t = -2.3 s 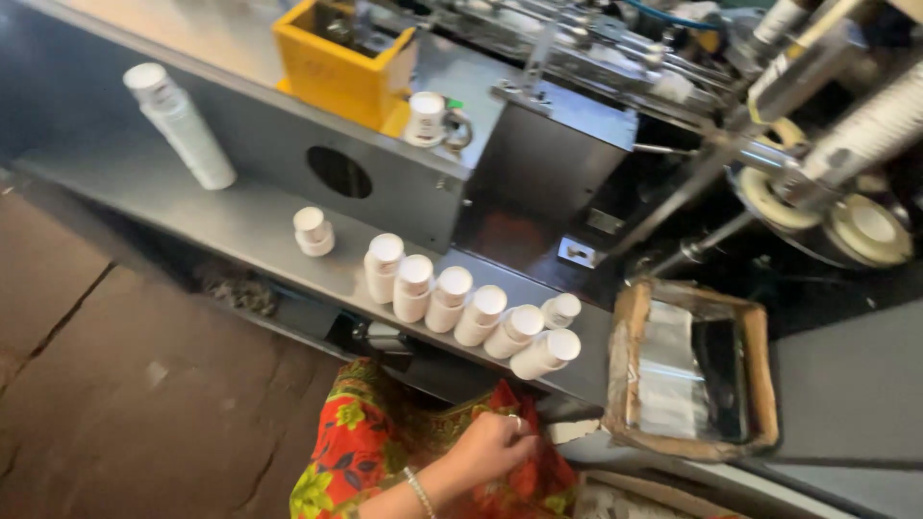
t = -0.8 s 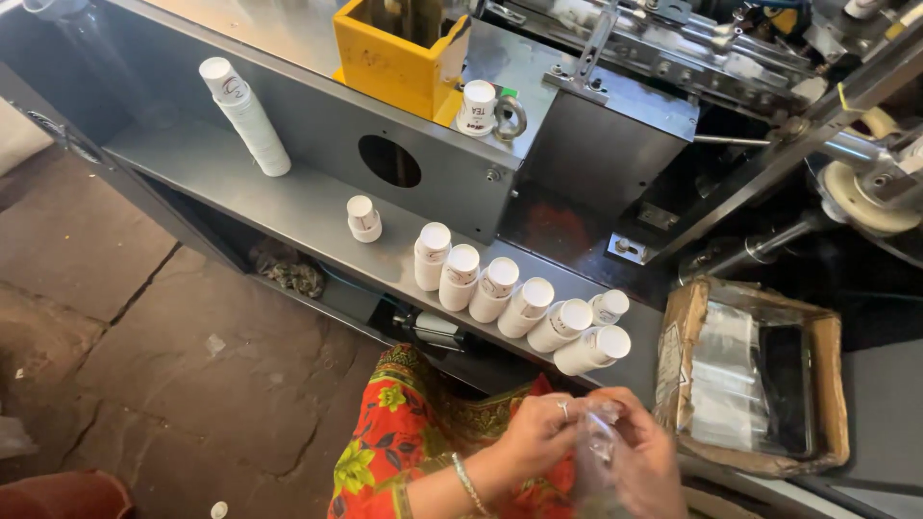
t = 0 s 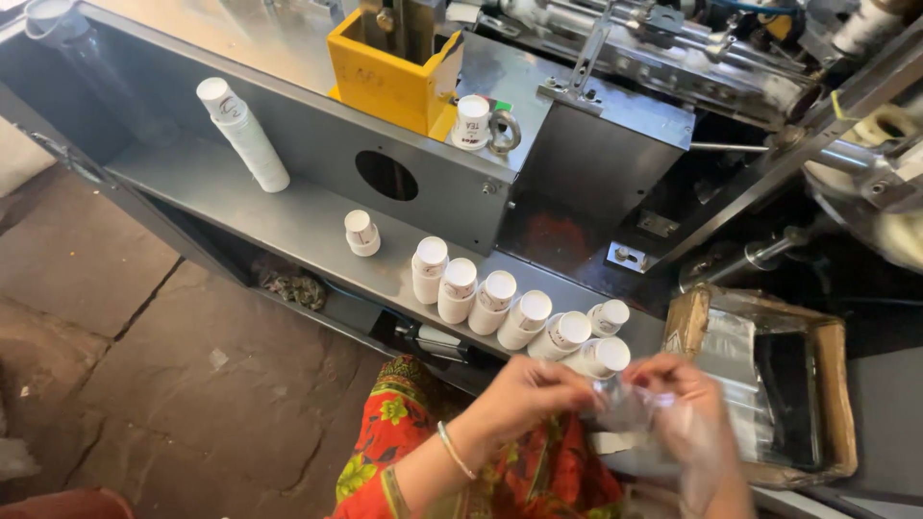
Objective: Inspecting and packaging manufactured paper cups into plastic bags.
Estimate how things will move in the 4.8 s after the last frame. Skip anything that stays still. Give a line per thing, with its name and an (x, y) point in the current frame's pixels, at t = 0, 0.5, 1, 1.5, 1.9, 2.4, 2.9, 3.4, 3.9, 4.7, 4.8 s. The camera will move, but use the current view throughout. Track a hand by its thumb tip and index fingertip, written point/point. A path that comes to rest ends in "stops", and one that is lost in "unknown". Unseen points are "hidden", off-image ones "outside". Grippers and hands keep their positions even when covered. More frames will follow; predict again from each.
short stack of paper cups: (598, 359) (582, 433) (634, 471) hidden hidden hidden hidden hidden hidden hidden hidden
short stack of paper cups: (560, 336) (560, 336) (560, 336) (560, 336) (560, 336) (560, 336) (560, 336) (560, 336) (560, 336) (583, 427) (579, 439)
clear plastic bag: (656, 430) (580, 446) (624, 458) hidden hidden hidden hidden hidden hidden hidden hidden
clear plastic bag: hidden hidden hidden hidden hidden (699, 423) (629, 451) (630, 445) (679, 428) (584, 437) (578, 448)
left hand: (589, 405)/(594, 408) (556, 396)/(560, 386) (619, 468)/(631, 430) (606, 425)/(604, 422) (596, 423)/(592, 421) (609, 401)/(613, 396) (613, 413)/(610, 402) (586, 405)/(606, 387) (599, 448)/(583, 442) (553, 371)/(555, 369) (561, 363)/(566, 360)
right hand: (637, 376)/(637, 371) (598, 373)/(595, 368) (686, 389)/(690, 386) (723, 504)/(728, 503) (712, 354)/(705, 345) (713, 416)/(706, 407) (647, 440)/(637, 439) (610, 418)/(603, 397) (581, 387)/(585, 393) (590, 357)/(585, 353) (599, 378)/(593, 371)

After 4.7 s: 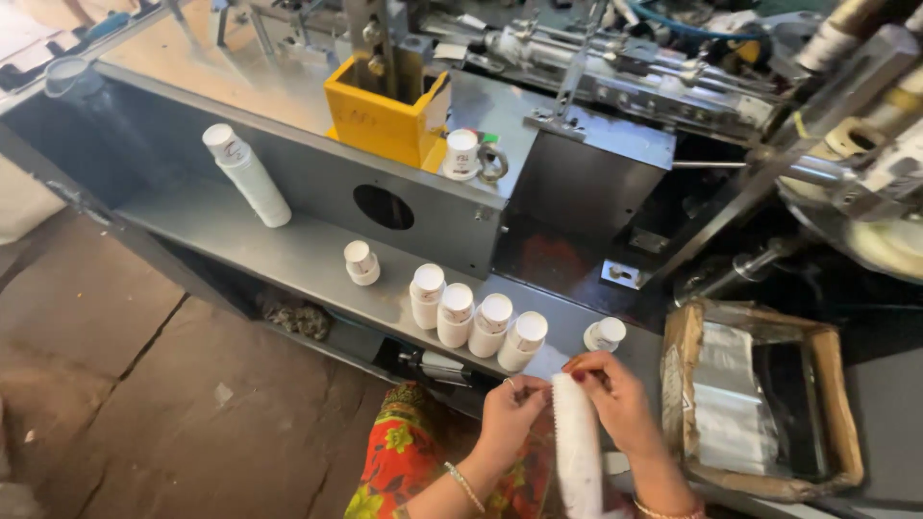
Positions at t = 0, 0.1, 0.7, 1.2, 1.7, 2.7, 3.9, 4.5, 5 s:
short stack of paper cups: (577, 444) (571, 456) (577, 495) hidden hidden hidden hidden hidden hidden
clear plastic bag: (578, 454) (571, 465) (580, 492) hidden hidden hidden hidden hidden hidden
clear plastic bag: hidden hidden hidden hidden (698, 397) (626, 468) (568, 482) (589, 484) (587, 470)
left hand: (545, 390)/(547, 388) (550, 381)/(555, 377) (609, 478)/(604, 454) (594, 439)/(592, 437) (583, 413)/(586, 419) (587, 443)/(588, 441) (570, 431)/(580, 427) (577, 439)/(576, 454) (566, 430)/(568, 426)
right hand: (579, 373)/(574, 370) (587, 393)/(580, 386) (601, 500)/(622, 480) (724, 375)/(722, 372) (723, 383)/(725, 378) (824, 396)/(816, 388) (647, 475)/(621, 482) (622, 437)/(610, 450) (584, 408)/(586, 413)

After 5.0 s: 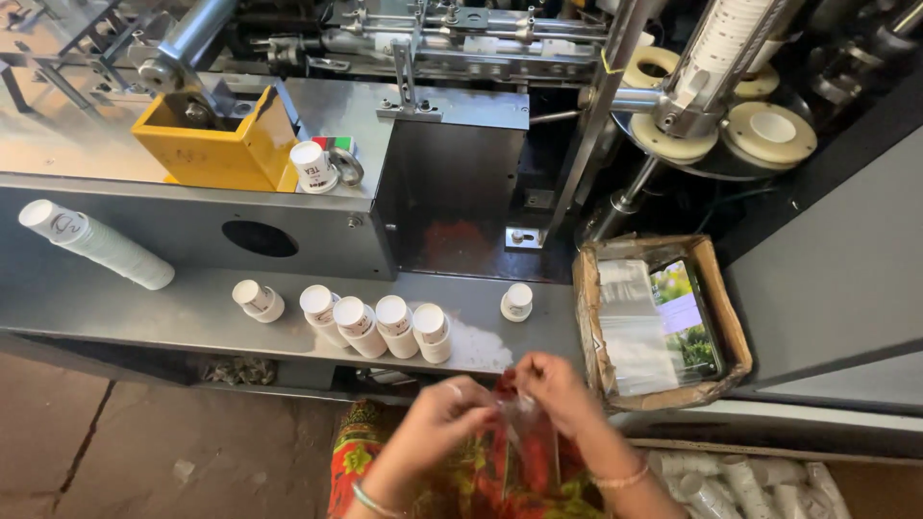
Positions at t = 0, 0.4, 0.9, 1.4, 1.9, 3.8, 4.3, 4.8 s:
short stack of paper cups: (431, 332) (431, 332) (489, 441) (500, 470) hidden hidden hidden hidden
clear plastic bag: (522, 444) (466, 356) (492, 451) (501, 464) hidden hidden hidden hidden
tall stack of paper cups: (98, 245) (98, 245) (98, 245) (98, 245) (98, 245) (128, 280) (419, 379) (482, 386)
left hand: (486, 415)/(489, 410) (411, 362)/(419, 358) (457, 379)/(456, 367) (504, 451)/(511, 425) (463, 417)/(464, 410) (189, 307)/(150, 313) (390, 428)/(361, 405) (438, 440)/(433, 402)
right hand: (512, 383)/(516, 388) (447, 313)/(449, 312) (467, 371)/(464, 371) (504, 412)/(506, 397) (669, 446)/(684, 441) unknown

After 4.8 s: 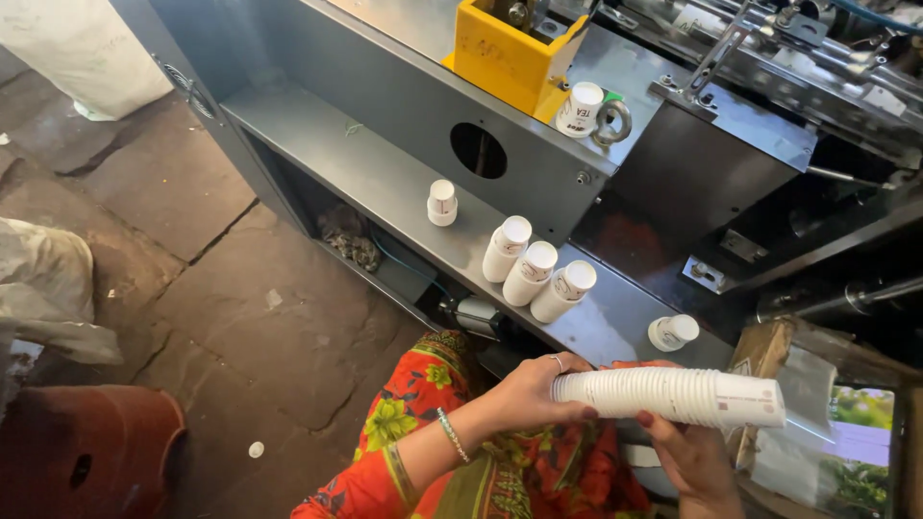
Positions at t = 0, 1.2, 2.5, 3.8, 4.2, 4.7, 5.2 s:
tall stack of paper cups: (666, 396) (596, 340) (608, 323) (585, 314) stops
small stack of paper cups: hidden hidden hidden (685, 332) (673, 318) stops
left hand: (590, 417)/(589, 379) (597, 367)/(594, 327) (562, 341)/(559, 342) (573, 361)/(566, 370) (553, 369)/(543, 378) unknown
right hand: (639, 415)/(640, 370) (614, 89)/(631, 51) (612, 337)/(627, 297) (665, 337)/(691, 324) outside outside outside

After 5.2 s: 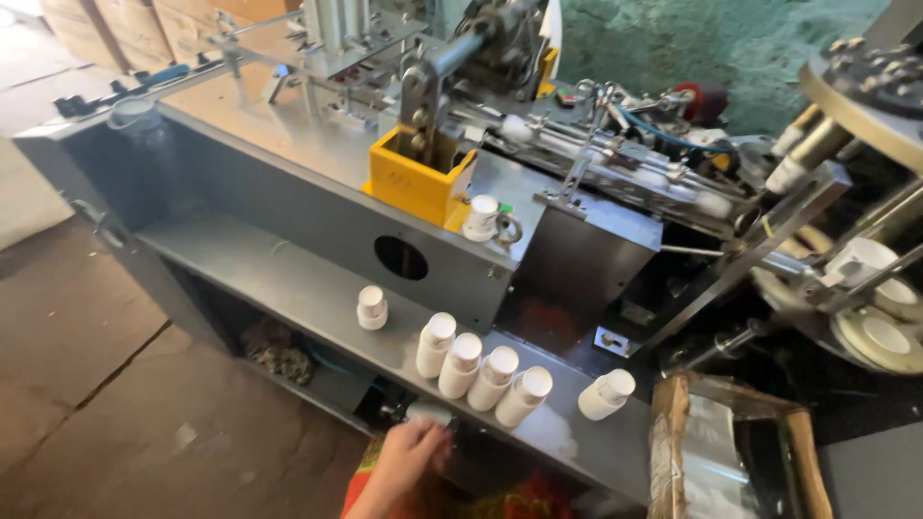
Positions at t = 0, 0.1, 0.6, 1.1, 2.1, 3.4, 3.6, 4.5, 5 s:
long stack of printed paper cups: (873, 264) (840, 288) (591, 440) (593, 428) (586, 402) (574, 419) (575, 415) (533, 420) (580, 411)
left hand: (441, 429)/(445, 442) (457, 404)/(462, 419) (512, 438)/(496, 421) (551, 454)/(537, 421) (540, 424)/(533, 443) (531, 444)/(529, 447) (534, 435)/(529, 447) (548, 437)/(548, 424) (555, 445)/(546, 449)
right hand: (823, 345)/(831, 305) (769, 377)/(772, 335) (654, 450)/(646, 420) (586, 453)/(589, 400) (562, 422)/(572, 384) (571, 439)/(569, 399) (570, 435)/(566, 398) (565, 426)/(561, 391) (565, 431)/(571, 408)

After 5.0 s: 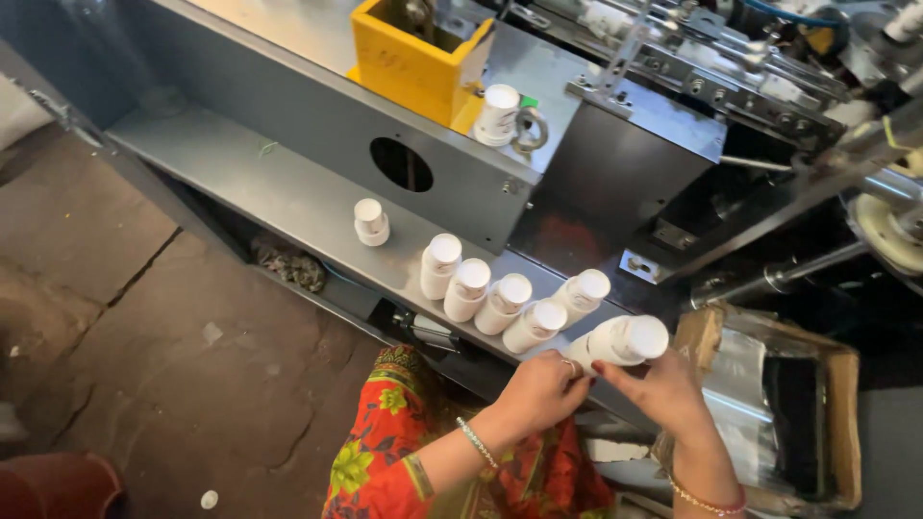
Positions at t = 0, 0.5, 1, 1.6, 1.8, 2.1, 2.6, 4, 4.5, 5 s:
long stack of printed paper cups: (616, 343) (595, 339) (587, 353) (563, 344) (567, 330) stops
crinkled plastic bag of rubber bands: hidden hidden hidden hidden hidden hidden (865, 335) (578, 397) (575, 396) (577, 405)
left hand: (587, 382)/(576, 385) (560, 362)/(550, 381) (573, 374)/(564, 390) (562, 365)/(555, 391) (544, 382)/(537, 395) (545, 398)/(537, 409) (545, 397)/(540, 410) (505, 359)/(508, 360) (487, 356)/(496, 351) (498, 364)/(507, 363)
right hand: (599, 368)/(608, 343) (588, 372)/(598, 347) (584, 381)/(585, 330) (601, 334)/(615, 313) (678, 327)/(686, 311) (830, 337)/(841, 340) (914, 330)/(915, 334) (664, 428)/(657, 416) (643, 437)/(633, 410) (652, 449)/(638, 412)

